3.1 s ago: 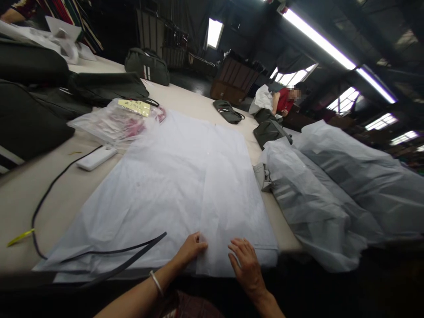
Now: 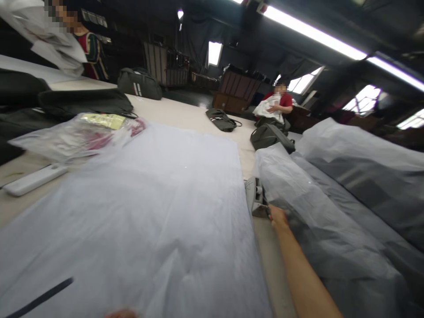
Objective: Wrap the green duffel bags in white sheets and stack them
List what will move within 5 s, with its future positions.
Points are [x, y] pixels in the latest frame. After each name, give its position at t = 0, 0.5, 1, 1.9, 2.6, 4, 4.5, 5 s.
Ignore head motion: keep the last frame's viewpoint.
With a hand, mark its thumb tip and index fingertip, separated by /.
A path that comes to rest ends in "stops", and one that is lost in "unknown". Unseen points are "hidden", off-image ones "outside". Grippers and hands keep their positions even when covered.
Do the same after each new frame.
right hand: [267, 199]/[268, 201] [245, 235]/[247, 239] outside outside outside [148, 303]/[149, 302] [155, 304]/[150, 301] outside/[133, 292]

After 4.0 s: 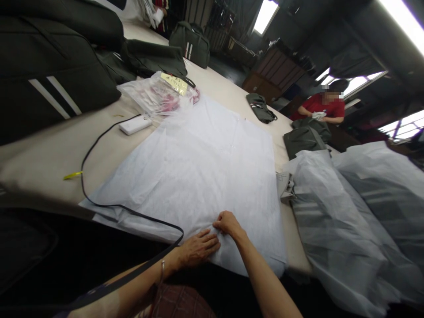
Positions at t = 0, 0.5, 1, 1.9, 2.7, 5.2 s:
left hand: [212, 261]/[221, 247] [211, 264]/[221, 247] [212, 263]/[221, 246] [214, 250]/[214, 249] [210, 253]/[215, 247] unknown
right hand: [216, 226]/[216, 226] [222, 228]/[218, 226] [218, 235]/[212, 217] [221, 247]/[219, 226] [237, 238]/[222, 225] [292, 191]/[293, 193]

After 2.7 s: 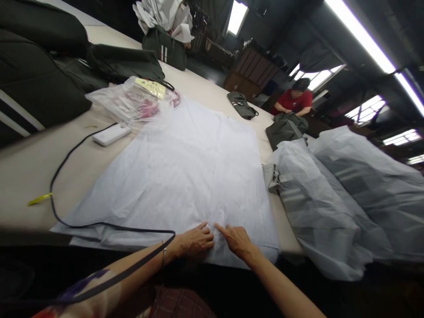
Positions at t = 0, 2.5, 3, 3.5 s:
right hand: [231, 234]/[216, 224] [278, 181]/[279, 182] unknown

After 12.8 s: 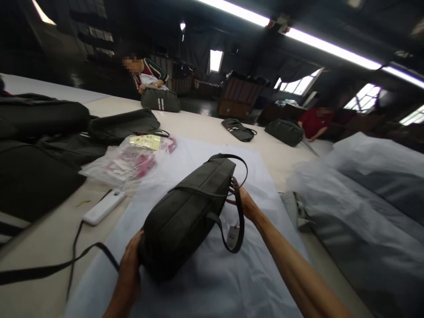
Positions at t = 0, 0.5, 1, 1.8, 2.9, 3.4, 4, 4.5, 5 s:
green duffel bag with white stripes: [187, 215] [186, 216] [208, 206] [218, 210] [218, 210] [218, 210] [215, 201] [217, 198] [218, 202]
right hand: [234, 184]/[229, 182] [239, 165]/[233, 177] [254, 194]/[246, 197] [257, 259]/[260, 245] unknown

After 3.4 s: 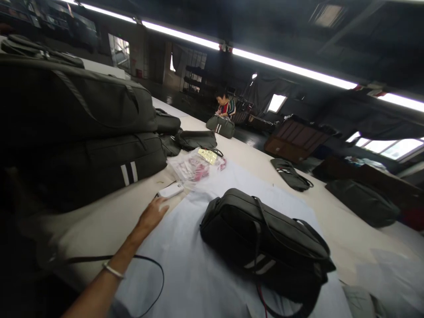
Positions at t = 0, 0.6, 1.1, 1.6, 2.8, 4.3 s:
green duffel bag with white stripes: [265, 245] [262, 234] [261, 233] [259, 238] [253, 234] [256, 237]
left hand: [168, 206]/[169, 201] [207, 209]/[210, 208] [214, 203]/[215, 202] [211, 209]/[206, 200] unknown

